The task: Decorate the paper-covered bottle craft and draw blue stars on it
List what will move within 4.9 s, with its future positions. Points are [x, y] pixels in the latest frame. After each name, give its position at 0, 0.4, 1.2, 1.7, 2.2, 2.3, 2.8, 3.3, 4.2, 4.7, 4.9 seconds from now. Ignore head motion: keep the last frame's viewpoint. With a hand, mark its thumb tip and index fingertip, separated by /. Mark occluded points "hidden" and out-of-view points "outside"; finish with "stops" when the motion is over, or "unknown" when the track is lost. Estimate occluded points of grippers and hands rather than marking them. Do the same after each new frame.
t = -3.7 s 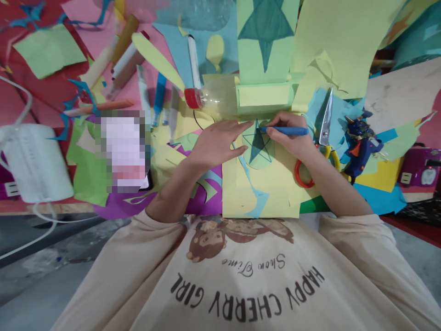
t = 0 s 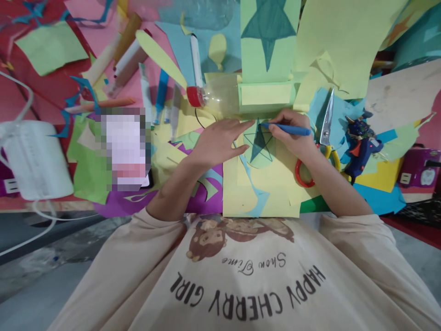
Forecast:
blue marker: [289, 130] [287, 129] [274, 141] [271, 141] [273, 141] [272, 141] [274, 140] stops
right hand: [266, 127]/[271, 129] [265, 126]/[270, 128] [255, 141]/[256, 141] [252, 142]/[252, 141] [254, 141]/[254, 140] [254, 141]/[254, 140] [255, 141]/[254, 140] [256, 140]/[255, 139] [256, 141]/[257, 143] stops

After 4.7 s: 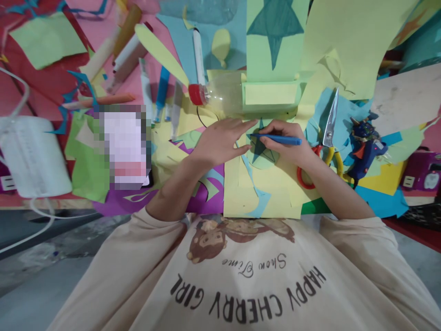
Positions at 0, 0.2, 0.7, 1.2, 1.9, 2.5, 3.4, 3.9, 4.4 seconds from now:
right hand: [259, 139]/[260, 139] [260, 140]/[261, 143] [260, 139]/[262, 139] [259, 143]/[264, 144] [262, 144]/[265, 146] [262, 142]/[266, 143] [260, 141]/[263, 142] [266, 142]/[270, 144] [260, 138]/[262, 139]

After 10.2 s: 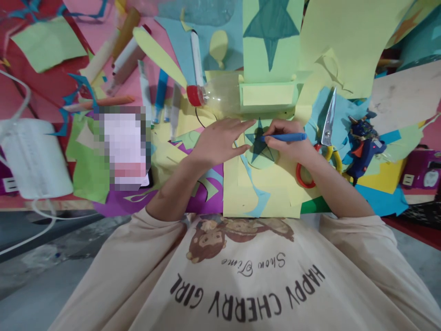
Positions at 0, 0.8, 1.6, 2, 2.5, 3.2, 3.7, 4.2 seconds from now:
blue marker: [285, 138] [285, 135] [286, 136] [285, 136] [286, 135] [307, 135] [291, 138] [286, 141]
left hand: [247, 145]/[253, 122] [247, 145]/[252, 122] [247, 146]/[253, 123] [247, 145]/[253, 122] [247, 145]/[253, 123] [249, 145]/[254, 122] [251, 151]/[255, 121] [253, 155]/[253, 121]
right hand: [264, 141]/[270, 143] [262, 137]/[266, 137] [264, 138]/[267, 140] [264, 138]/[268, 141] [264, 135]/[268, 138] [276, 135]/[276, 136] [260, 142]/[274, 147] [262, 144]/[276, 149]

